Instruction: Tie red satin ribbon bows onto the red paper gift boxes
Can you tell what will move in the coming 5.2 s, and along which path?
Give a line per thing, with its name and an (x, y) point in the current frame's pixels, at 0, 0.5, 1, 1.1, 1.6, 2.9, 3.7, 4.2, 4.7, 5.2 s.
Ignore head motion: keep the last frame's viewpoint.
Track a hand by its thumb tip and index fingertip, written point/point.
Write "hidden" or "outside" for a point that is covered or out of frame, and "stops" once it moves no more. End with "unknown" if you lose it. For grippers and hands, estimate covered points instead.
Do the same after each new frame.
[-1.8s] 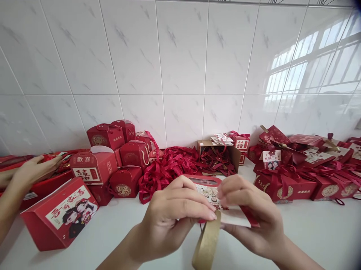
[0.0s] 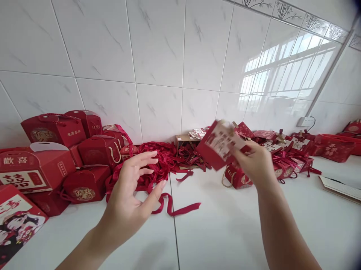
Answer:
red gift box with gold strap: (219, 145) (224, 135) stops
red gift box with cartoon couple: (17, 224) (17, 224) (17, 224) (17, 224) (17, 224) (17, 224) (17, 224) (17, 224) (17, 224) (26, 223)
dark red handle strap: hidden hidden hidden hidden hidden (169, 197) (174, 220) (174, 217) (183, 204) (193, 201)
red satin ribbon: (171, 206) (171, 206) (171, 206) (171, 206) (173, 209) (174, 222) stops
left hand: (163, 183)/(155, 156) (160, 184)/(160, 158) (160, 190)/(161, 178) (163, 192)/(163, 183) (171, 198)/(173, 184) (160, 200)/(169, 205) (168, 216)/(181, 210) (163, 207)/(172, 212) (61, 175)/(34, 169) (45, 191)/(40, 167)
right hand: (227, 147)/(227, 149) (252, 139)/(261, 126) (206, 158)/(204, 157) (197, 166)/(195, 163) (193, 161)/(193, 156) (182, 201)/(177, 200) (180, 222)/(182, 222) (173, 221)/(177, 218) (182, 200)/(183, 200) (194, 195)/(196, 193)

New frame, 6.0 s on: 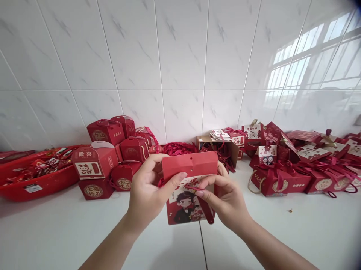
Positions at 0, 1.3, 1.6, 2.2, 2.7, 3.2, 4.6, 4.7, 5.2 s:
red gift box with cartoon couple: (189, 189) (193, 198) (195, 197) (195, 201) (197, 195) (185, 183) (200, 211) (197, 208) (195, 209)
dark red handle strap: (206, 209) (202, 193) (203, 192) (202, 194) (206, 195) (203, 197) (230, 199) (227, 202) (227, 209)
left hand: (183, 174)/(174, 163) (184, 182)/(188, 183) (185, 183)/(191, 184) (182, 181)/(190, 186) (200, 205)/(194, 194) (185, 190)/(175, 194) (204, 217)/(191, 220) (204, 215)/(191, 220) (201, 212)/(188, 215)
right hand: (197, 189)/(199, 192) (205, 187)/(205, 190) (207, 186)/(205, 189) (204, 188)/(201, 192) (205, 192)/(213, 182) (208, 196)/(212, 168) (232, 192)/(223, 181) (221, 204)/(213, 188) (213, 204)/(204, 199)

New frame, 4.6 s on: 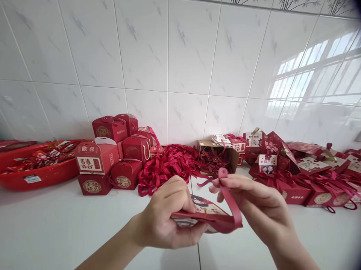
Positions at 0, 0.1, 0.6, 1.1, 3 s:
red gift box with cartoon couple: (202, 214) (199, 211) (197, 211) (198, 213) (191, 202)
dark red handle strap: (232, 205) (229, 207) (228, 214) (228, 212) (230, 226)
left hand: (205, 220)/(193, 223) (205, 219)/(193, 223) (201, 216)/(190, 217) (202, 217)/(190, 214) unknown
right hand: (234, 198)/(226, 185) (223, 208)/(216, 192) (215, 208)/(207, 203) (214, 207)/(206, 209) (211, 231)/(198, 212)

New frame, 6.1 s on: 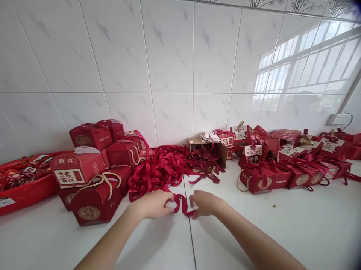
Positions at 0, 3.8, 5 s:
red satin ribbon: (183, 205) (177, 205) (217, 192)
pinkish-red double-happiness box: (78, 168) (69, 159) hidden
dark red box with red cord: (91, 137) (103, 108) (196, 176)
left hand: (172, 210)/(173, 206) (113, 133)/(84, 114) unknown
right hand: (194, 221)/(192, 211) (195, 179)/(191, 187) (215, 180)/(210, 147)

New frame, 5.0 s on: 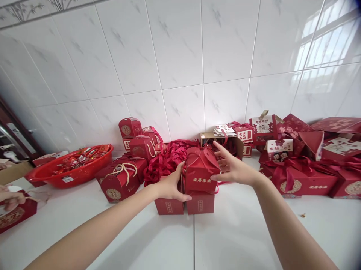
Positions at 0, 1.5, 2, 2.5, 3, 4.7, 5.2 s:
dark red box with red cord: (201, 171) (221, 193) stops
red box with gold rope handle: (142, 148) (146, 149) (146, 150) (132, 175) (97, 235) (120, 215) (120, 215)
red box with gold rope handle: hidden (149, 137) (150, 138) (143, 157) (127, 195) (140, 188) (140, 188)
right hand: (215, 177)/(214, 142) (223, 163)/(220, 161) (224, 163)/(222, 162) (226, 166)/(225, 164) (226, 169)/(226, 167) unknown

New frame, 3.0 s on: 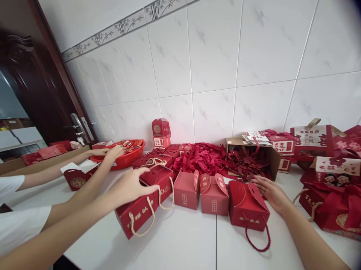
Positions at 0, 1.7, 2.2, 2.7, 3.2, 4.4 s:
red box with gold rope handle: (137, 211) (151, 200) stops
red box with gold rope handle: (159, 184) (168, 178) stops
dark red box with gold emblem and cord: (161, 127) hidden hidden (159, 117) (175, 205) (126, 196)
pinkish-red double-happiness box: (162, 142) hidden hidden (164, 137) (183, 254) (185, 210)

